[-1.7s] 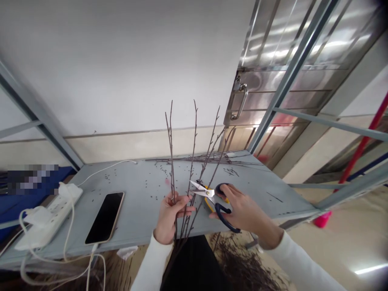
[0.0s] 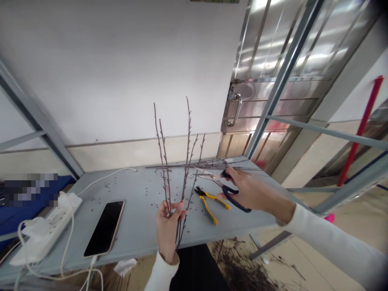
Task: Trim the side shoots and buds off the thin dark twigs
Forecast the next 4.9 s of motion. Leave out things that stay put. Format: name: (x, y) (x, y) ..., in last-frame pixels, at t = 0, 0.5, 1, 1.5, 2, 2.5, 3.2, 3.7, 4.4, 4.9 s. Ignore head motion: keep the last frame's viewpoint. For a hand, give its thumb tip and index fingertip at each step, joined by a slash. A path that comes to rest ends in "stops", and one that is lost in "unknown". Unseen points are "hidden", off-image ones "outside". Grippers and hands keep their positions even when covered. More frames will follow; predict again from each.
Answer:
thin dark branched twigs: (179, 186) (178, 183) (179, 183) (178, 185) (182, 190) (178, 189) (177, 190) (176, 196) (180, 199) (182, 196)
dark blue-handled scissors: (226, 186) (219, 175) (219, 176) (222, 173) (207, 197) (199, 197) (200, 182) (209, 184) (205, 191) (212, 211)
left hand: (183, 202)/(176, 209) (183, 205)/(176, 213) (184, 206)/(177, 215) (181, 205)/(173, 214) (183, 203)/(176, 208) (177, 203)/(171, 204) (181, 212)/(180, 208) (177, 209)/(175, 209) (182, 212)/(180, 211) (183, 212)/(182, 209)
right hand: (219, 190)/(226, 180) (214, 182)/(220, 171) (219, 181)/(222, 173) (216, 178)/(230, 179) (195, 201)/(203, 201) (182, 202)/(193, 200) (186, 184)/(194, 185) (194, 183)/(203, 186) (197, 189)/(204, 195) (207, 217)/(212, 208)

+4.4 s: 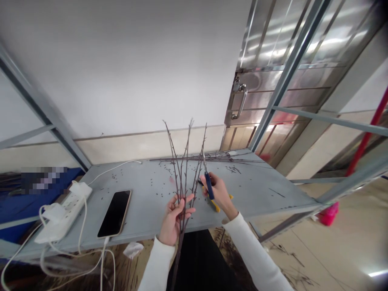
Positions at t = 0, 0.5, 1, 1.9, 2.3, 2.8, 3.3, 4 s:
thin dark branched twigs: (184, 188) (186, 185) (187, 184) (187, 183) (186, 183) (190, 191) (196, 200) (181, 210)
dark blue-handled scissors: (208, 179) (215, 199) (217, 193) (222, 194) (247, 183) (251, 191) stops
left hand: (186, 198)/(184, 198) (187, 199)/(186, 197) (189, 201)/(189, 198) (188, 199)/(188, 196) (187, 201)/(187, 198) (185, 214)/(187, 211) (185, 227)/(189, 228) (163, 239)/(168, 235)
right hand: (201, 178)/(207, 184) (210, 204)/(215, 196) (216, 198)/(217, 190) (221, 194)/(224, 195) (239, 181)/(249, 191) (251, 191)/(253, 193) (209, 190)/(204, 188) (190, 196)/(187, 193)

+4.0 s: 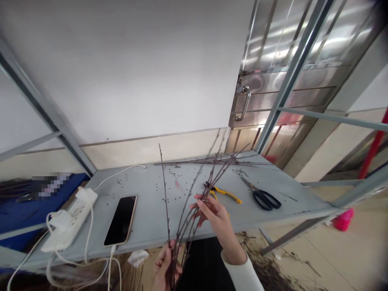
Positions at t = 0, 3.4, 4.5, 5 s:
right hand: (199, 201)/(195, 199) (189, 290)/outside unknown

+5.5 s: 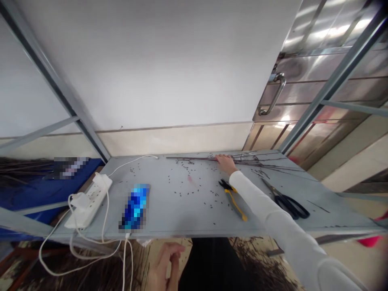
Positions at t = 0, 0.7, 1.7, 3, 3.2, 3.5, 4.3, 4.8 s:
thin dark branched twigs: (227, 160) (201, 194) (240, 210) (208, 149) (195, 148) (180, 154) (183, 151) (177, 156)
right hand: (214, 162)/(215, 157) (230, 177)/(217, 176) (240, 236)/(225, 223) (226, 234)/(225, 239) (234, 234)/(234, 246) (244, 248)/(241, 262) (242, 258)/(220, 246) (244, 288)/outside

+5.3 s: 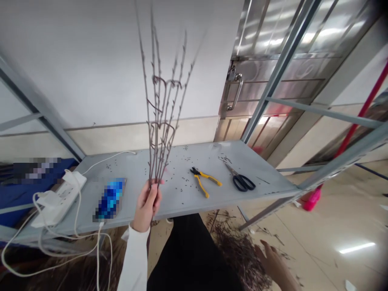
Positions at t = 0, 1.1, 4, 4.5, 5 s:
thin dark branched twigs: (159, 145) (165, 188) hidden (159, 197) (175, 188)
left hand: (157, 184)/(163, 183) (155, 218)/(160, 226) unknown
right hand: (257, 244)/(253, 244) (172, 199)/(171, 194) (262, 111)/(266, 113) unknown

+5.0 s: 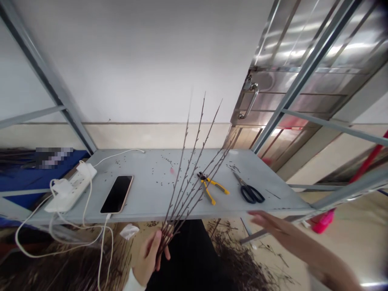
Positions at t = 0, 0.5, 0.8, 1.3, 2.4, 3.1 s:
thin dark branched twigs: (184, 190) (176, 186) (163, 195) (166, 193) (167, 191) (172, 198)
left hand: (162, 231)/(166, 245) (159, 223)/(162, 219) (149, 215)/(153, 214) (151, 216)/(154, 213) (155, 216)/(154, 221) (154, 233)/(154, 235)
right hand: (243, 216)/(235, 212) (180, 184)/(178, 183) (185, 186)/(184, 184) (180, 193)/(181, 186) (172, 196)/(174, 190) (170, 200)/(171, 202)

